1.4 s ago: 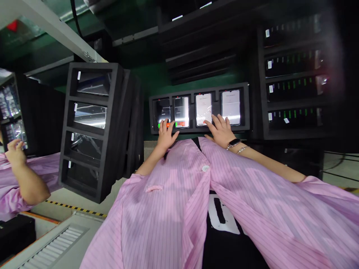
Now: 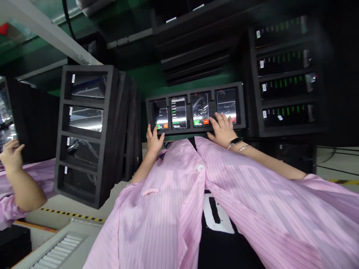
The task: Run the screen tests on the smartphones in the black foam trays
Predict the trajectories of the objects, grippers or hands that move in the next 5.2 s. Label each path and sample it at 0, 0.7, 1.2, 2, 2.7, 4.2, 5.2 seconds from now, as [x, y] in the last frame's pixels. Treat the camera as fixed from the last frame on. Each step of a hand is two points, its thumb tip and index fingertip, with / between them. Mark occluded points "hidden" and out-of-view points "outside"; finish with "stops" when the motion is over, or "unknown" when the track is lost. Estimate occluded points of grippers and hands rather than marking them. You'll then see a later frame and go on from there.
left hand: [163, 133]/[157, 126] [179, 112]/[175, 101] [179, 139]/[177, 132] [177, 115]/[174, 107] [180, 125]/[173, 114] [171, 121]/[175, 115] [183, 126]/[178, 115]
right hand: [207, 133]/[209, 118] [201, 112]/[206, 99] [210, 131]/[210, 125] [202, 112]/[206, 103] [196, 129]/[198, 114] [191, 117]/[189, 112] [197, 132]/[195, 123]

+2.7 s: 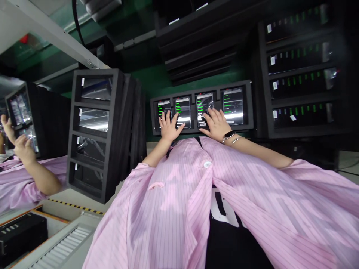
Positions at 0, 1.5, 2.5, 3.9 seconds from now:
left hand: [184, 125]/[178, 113] [175, 121]/[180, 114] [187, 126]/[182, 114] [171, 130]/[160, 119]
right hand: [200, 129]/[203, 114] [196, 116]/[194, 112] [202, 132]/[200, 123] [220, 127]/[230, 112]

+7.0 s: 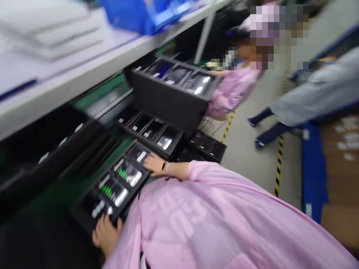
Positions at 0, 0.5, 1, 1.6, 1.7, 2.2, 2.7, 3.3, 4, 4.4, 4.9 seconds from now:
left hand: [120, 216]/[119, 201] [123, 216]/[111, 216] [129, 207]/[115, 204] [132, 202]/[124, 198] [130, 204]/[119, 201] [120, 221]/[106, 224] [120, 223]/[107, 220] [118, 221]/[99, 223] [125, 210]/[112, 208] [125, 211]/[115, 210] [125, 212]/[115, 210]
right hand: [152, 174]/[145, 166] [153, 170]/[150, 157] [151, 176]/[147, 165] [147, 191]/[141, 181] [148, 189]/[142, 178] [160, 178]/[155, 166] [160, 178]/[155, 167] [155, 173]/[151, 162] [154, 166]/[150, 159] [129, 151]/[128, 146] [140, 152]/[137, 149]

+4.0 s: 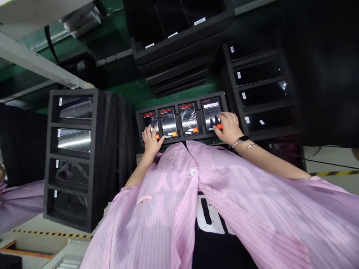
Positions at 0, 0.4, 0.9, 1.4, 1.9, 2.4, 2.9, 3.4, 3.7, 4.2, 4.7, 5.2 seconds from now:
left hand: [163, 136]/[156, 127] [163, 137]/[156, 129] [162, 137]/[156, 129] [164, 136]/[157, 129] [164, 138]/[157, 130] [166, 118]/[165, 113] [148, 119]/[143, 112] [155, 122]/[151, 115] [152, 123]/[148, 118] [154, 124]/[152, 119] [167, 140]/[164, 133] [155, 145]/[147, 138]
right hand: [214, 126]/[215, 116] [201, 88]/[204, 81] [215, 99]/[213, 93] [210, 130]/[217, 118] [201, 130]/[207, 117] [174, 116]/[178, 112] [194, 107]/[200, 100] [194, 111]/[198, 113] [197, 109]/[199, 111] [199, 110]/[204, 109] [202, 128]/[199, 125] [190, 141]/[189, 132]

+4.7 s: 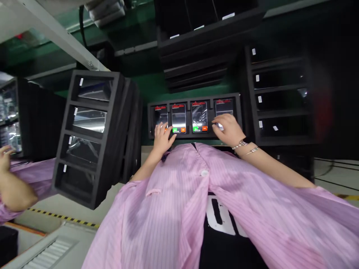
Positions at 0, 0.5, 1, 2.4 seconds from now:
left hand: [174, 135]/[172, 128] [162, 138]/[155, 130] [162, 139]/[155, 130] [162, 135]/[155, 127]
right hand: [213, 126]/[210, 123] [197, 138]/[197, 130] [218, 138]/[226, 123] [214, 137]/[220, 124]

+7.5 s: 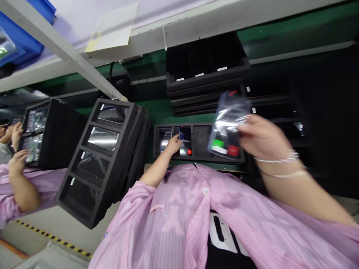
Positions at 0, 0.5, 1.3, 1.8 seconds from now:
smartphone in clear plastic film: [229, 126] [218, 132] [206, 140] [206, 140]
left hand: [182, 141]/[183, 136] [168, 154]/[165, 146] [184, 160]/[182, 151] [168, 157]/[161, 148]

